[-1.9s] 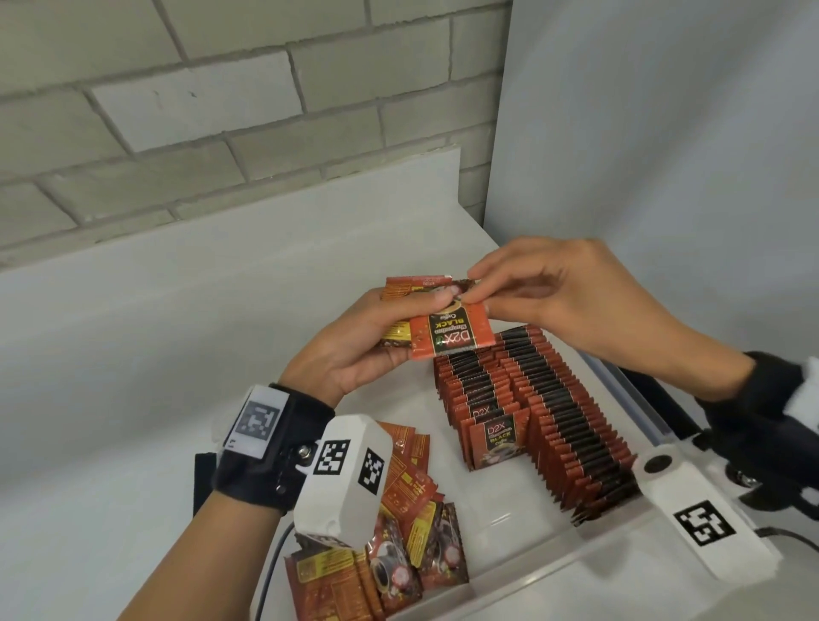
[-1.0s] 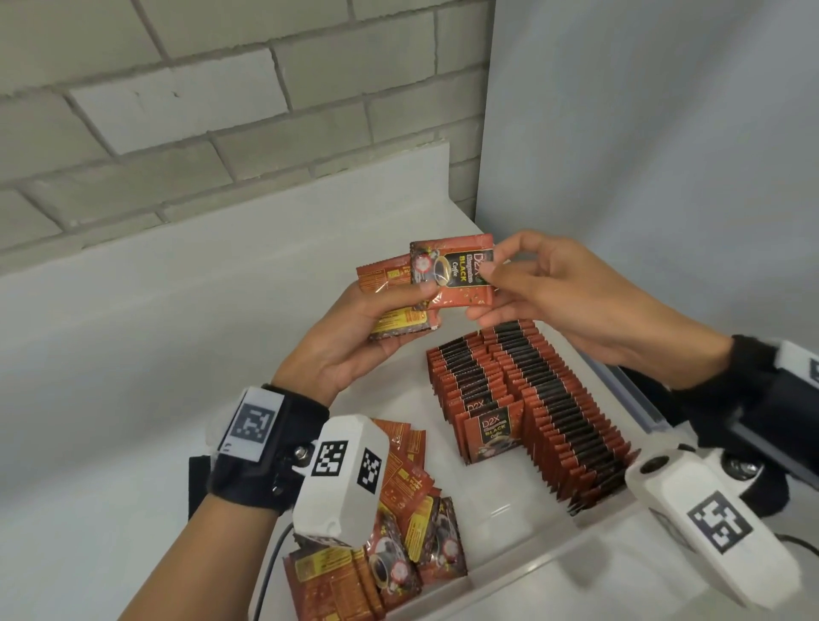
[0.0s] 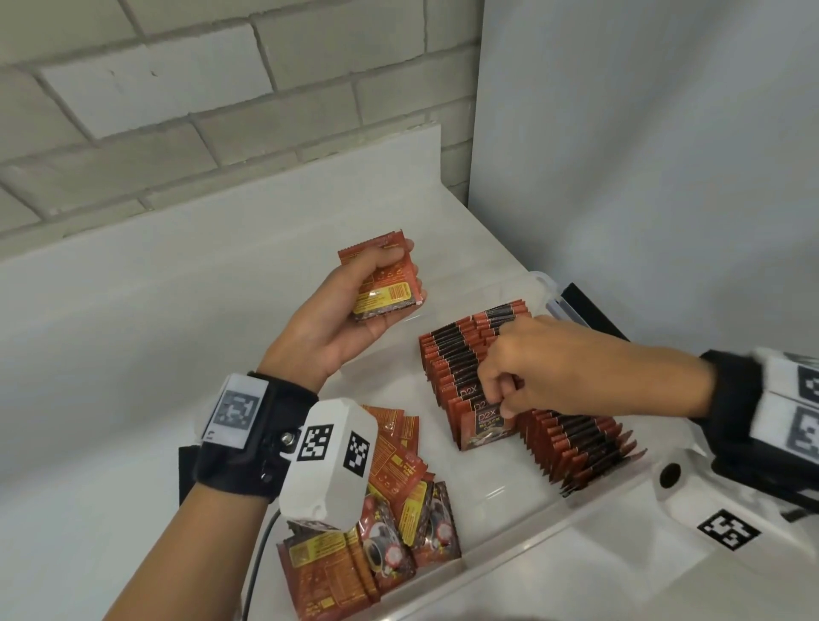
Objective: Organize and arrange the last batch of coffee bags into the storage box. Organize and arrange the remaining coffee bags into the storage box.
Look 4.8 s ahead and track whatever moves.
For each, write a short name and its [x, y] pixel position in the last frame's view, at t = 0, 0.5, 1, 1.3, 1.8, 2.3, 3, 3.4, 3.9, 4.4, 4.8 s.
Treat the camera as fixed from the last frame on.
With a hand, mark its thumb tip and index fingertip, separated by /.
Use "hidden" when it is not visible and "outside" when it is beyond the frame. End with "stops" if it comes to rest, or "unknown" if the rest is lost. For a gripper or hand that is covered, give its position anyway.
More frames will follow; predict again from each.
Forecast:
red coffee sachet: [381, 277] [391, 276] [413, 265] [460, 306] [479, 316] [489, 437] [474, 414] [470, 416] [472, 414] [466, 417] [481, 415]
bunch of red coffee sachets: [377, 525] [377, 525] [377, 525] [377, 525] [377, 525] [377, 525] [377, 525] [377, 525] [377, 525] [377, 525] [360, 513]
left hand: [404, 252]/[415, 245] [410, 259]/[415, 254] [390, 217]/[443, 238] [448, 273]/[469, 263] [477, 322]/[467, 314] [472, 421]/[468, 417] [415, 392]/[440, 371] [439, 439]/[471, 399] [435, 430]/[449, 382] [419, 422]/[446, 382] [348, 546]/[361, 452]
right hand: [494, 411]/[486, 407] [479, 391]/[478, 381] [431, 275]/[439, 273] [483, 282]/[464, 262] [521, 325]/[517, 313] [492, 425]/[485, 421] [463, 464]/[454, 416] [473, 446]/[471, 442] [478, 427]/[484, 437] [460, 458]/[462, 465] [399, 512]/[384, 458]

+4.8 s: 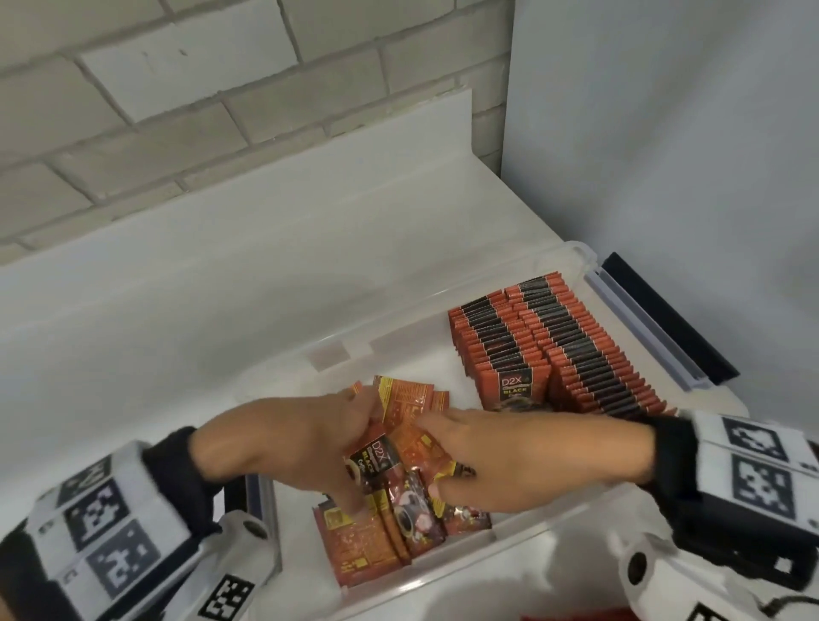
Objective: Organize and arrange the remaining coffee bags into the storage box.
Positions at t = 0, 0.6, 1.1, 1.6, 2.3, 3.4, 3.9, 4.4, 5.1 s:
bunch of red coffee sachets: [390, 480] [386, 484] [375, 383] [417, 220] [392, 177] [406, 176] [403, 192] [410, 196] [424, 176]
left hand: [380, 512]/[391, 423] [377, 533]/[376, 502] [381, 393]/[391, 364] [427, 237]/[417, 203] [412, 188]/[431, 174] [392, 179]/[414, 172] [383, 183]/[409, 170] [344, 173]/[401, 167] [400, 189]/[401, 178]
right hand: [429, 482]/[414, 430] [415, 477]/[430, 464] [411, 348]/[390, 340] [424, 238]/[425, 193] [427, 217]/[448, 194] [452, 194]/[442, 178] [438, 225]/[421, 213] [436, 222]/[423, 203] [458, 192]/[444, 175]

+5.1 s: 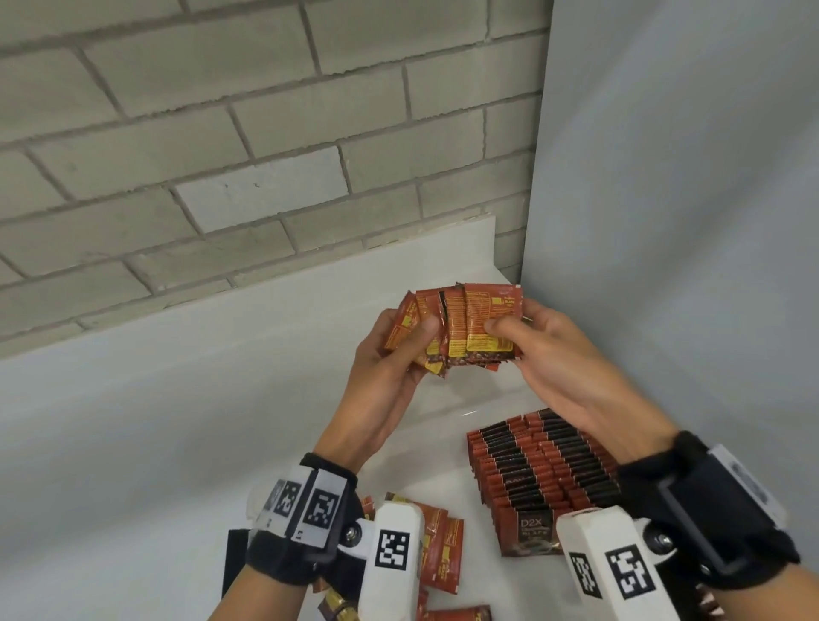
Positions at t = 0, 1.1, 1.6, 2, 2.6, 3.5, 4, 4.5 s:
bunch of red coffee sachets: [454, 328] [452, 392] [452, 369] [449, 384] [453, 368] [416, 354] [387, 335] [387, 336]
red coffee sachet: hidden hidden hidden hidden hidden [448, 322] [436, 336] [435, 325]
left hand: [430, 322]/[430, 305] [483, 390]/[498, 368] [447, 320]/[492, 337] [470, 364]/[492, 362] [472, 366]/[484, 352] [411, 303]/[438, 311] [421, 325]/[404, 289] [407, 314]/[395, 293]
right hand: [482, 323]/[470, 306] [425, 446]/[397, 363] [421, 428]/[413, 301] [419, 435]/[397, 325] [426, 417]/[420, 305] [481, 316]/[476, 304] [474, 319]/[449, 347] [464, 346]/[461, 342]

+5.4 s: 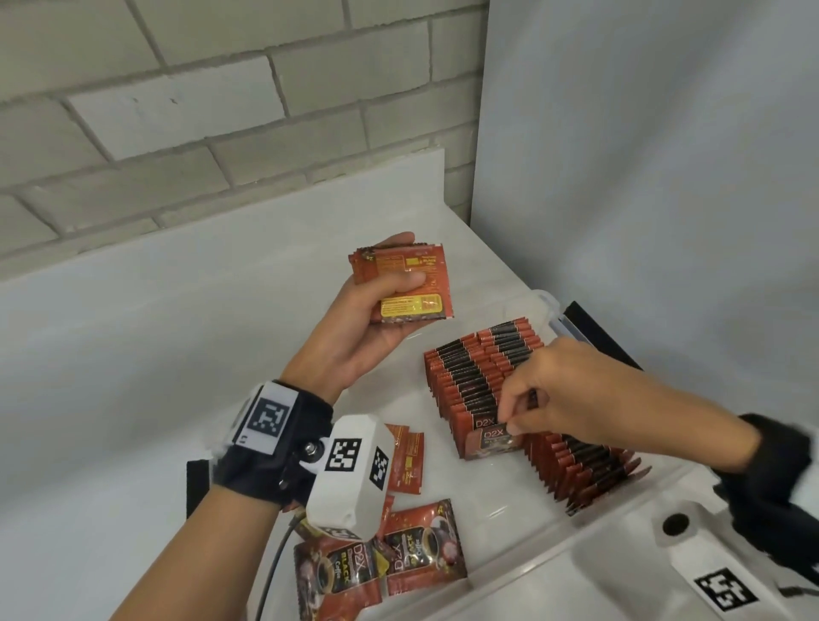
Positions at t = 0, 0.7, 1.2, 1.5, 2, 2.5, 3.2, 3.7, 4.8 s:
bunch of red coffee sachets: [403, 282] [417, 291] [424, 307] [427, 307] [410, 282] [407, 287] [413, 291] [417, 293] [421, 303]
red coffee sachet: [409, 284] [432, 293] [464, 272] [482, 324] [471, 302] [487, 326] [498, 445] stops
red coffee sachet: hidden hidden [430, 315] [432, 305] [417, 281] [412, 288] [419, 293] [425, 294] [474, 293]
left hand: [421, 278]/[422, 237] [440, 291]/[440, 245] [411, 243]/[472, 270] [465, 306]/[477, 276] [448, 290]/[445, 242] [433, 272]/[444, 254] [429, 273]/[441, 259] [432, 291]/[446, 252] [457, 308]/[467, 265]
right hand: [499, 427]/[491, 429] [489, 360]/[488, 346] [489, 294]/[491, 286] [497, 311]/[484, 296] [472, 339]/[461, 329] [522, 327]/[517, 324] [502, 436]/[504, 432] [504, 439]/[502, 430] [499, 263]/[491, 261]

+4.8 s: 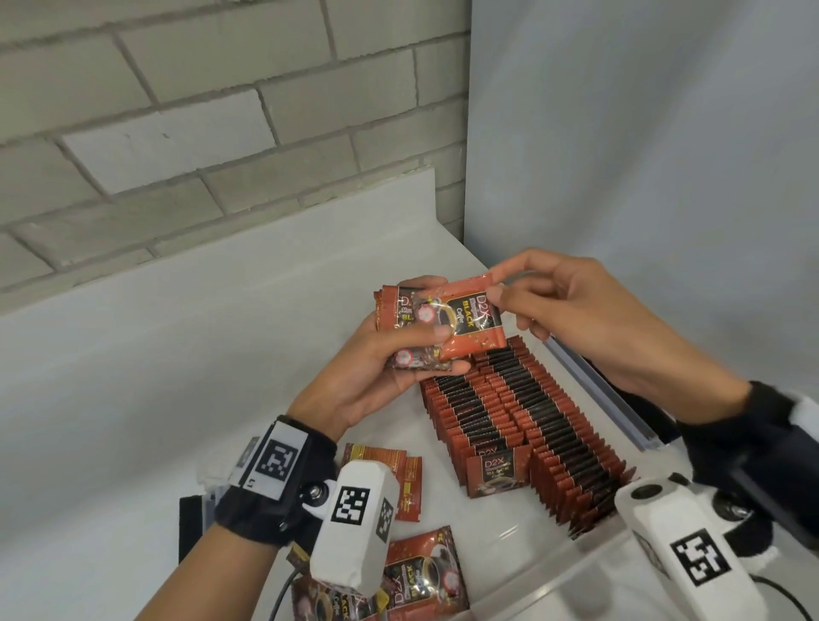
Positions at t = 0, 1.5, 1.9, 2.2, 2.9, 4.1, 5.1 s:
bunch of red coffee sachets: [412, 328] [401, 316] [414, 324] [424, 338] [409, 322] [448, 352] [423, 463]
red coffee sachet: [463, 319] [500, 476] [502, 473] [502, 473] hidden hidden hidden
red coffee sachet: hidden [406, 316] [427, 325] [448, 345] [497, 477] [495, 482] [492, 470]
red coffee sachet: hidden hidden hidden hidden [412, 324] [448, 352] [423, 463]
left hand: [448, 332]/[457, 288] [413, 299]/[431, 274] [440, 318]/[453, 281] [465, 348]/[468, 295] [427, 281]/[452, 283] [477, 368]/[507, 352] [445, 470]/[457, 459]
right hand: [488, 286]/[480, 284] [510, 467]/[517, 461] [513, 385]/[524, 379] [492, 328]/[485, 310] [507, 471]/[510, 464] [471, 526]/[491, 524] [473, 533]/[463, 472]

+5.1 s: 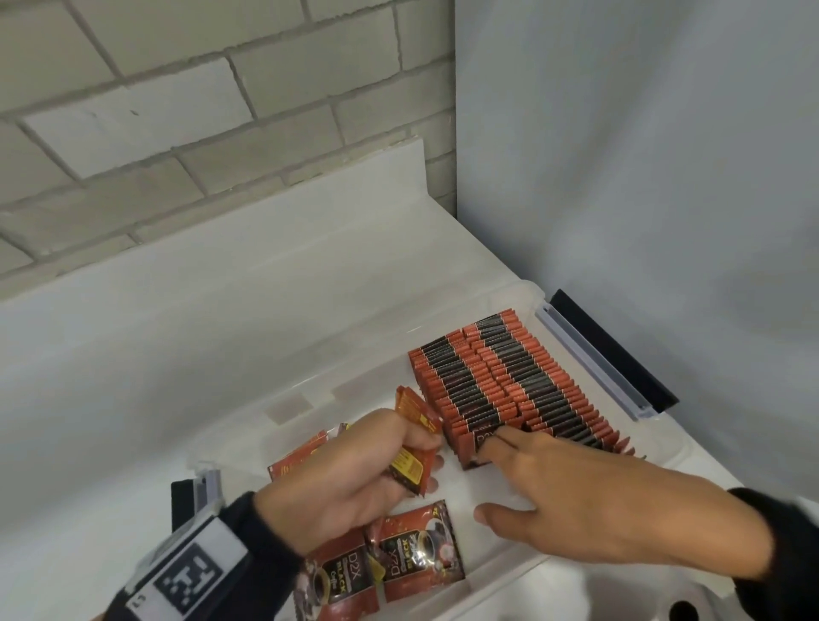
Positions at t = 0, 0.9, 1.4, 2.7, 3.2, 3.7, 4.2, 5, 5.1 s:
bunch of red coffee sachets: [415, 440] [393, 325] [412, 332] hidden hidden hidden hidden hidden hidden
red coffee sachet: [415, 440] [395, 327] [437, 329] [459, 412] [491, 460] stops
red coffee sachet: hidden hidden [388, 315] [373, 307] [380, 312] [396, 315] [432, 320] [478, 335] [479, 348]
left hand: [437, 446]/[450, 435] [426, 314]/[439, 303] [435, 296]/[464, 305] [397, 277]/[413, 271] [401, 287]/[419, 277] [424, 313]/[431, 301] [461, 339]/[463, 297] [454, 343]/[453, 328] [461, 371]/[452, 352]
right hand: [464, 507]/[456, 448] [480, 387]/[481, 394] [466, 314]/[466, 304] [502, 407]/[488, 403] [500, 448]/[488, 445] [502, 460]/[495, 445] [461, 342]/[460, 328] [514, 400]/[491, 355] [513, 385]/[500, 361]

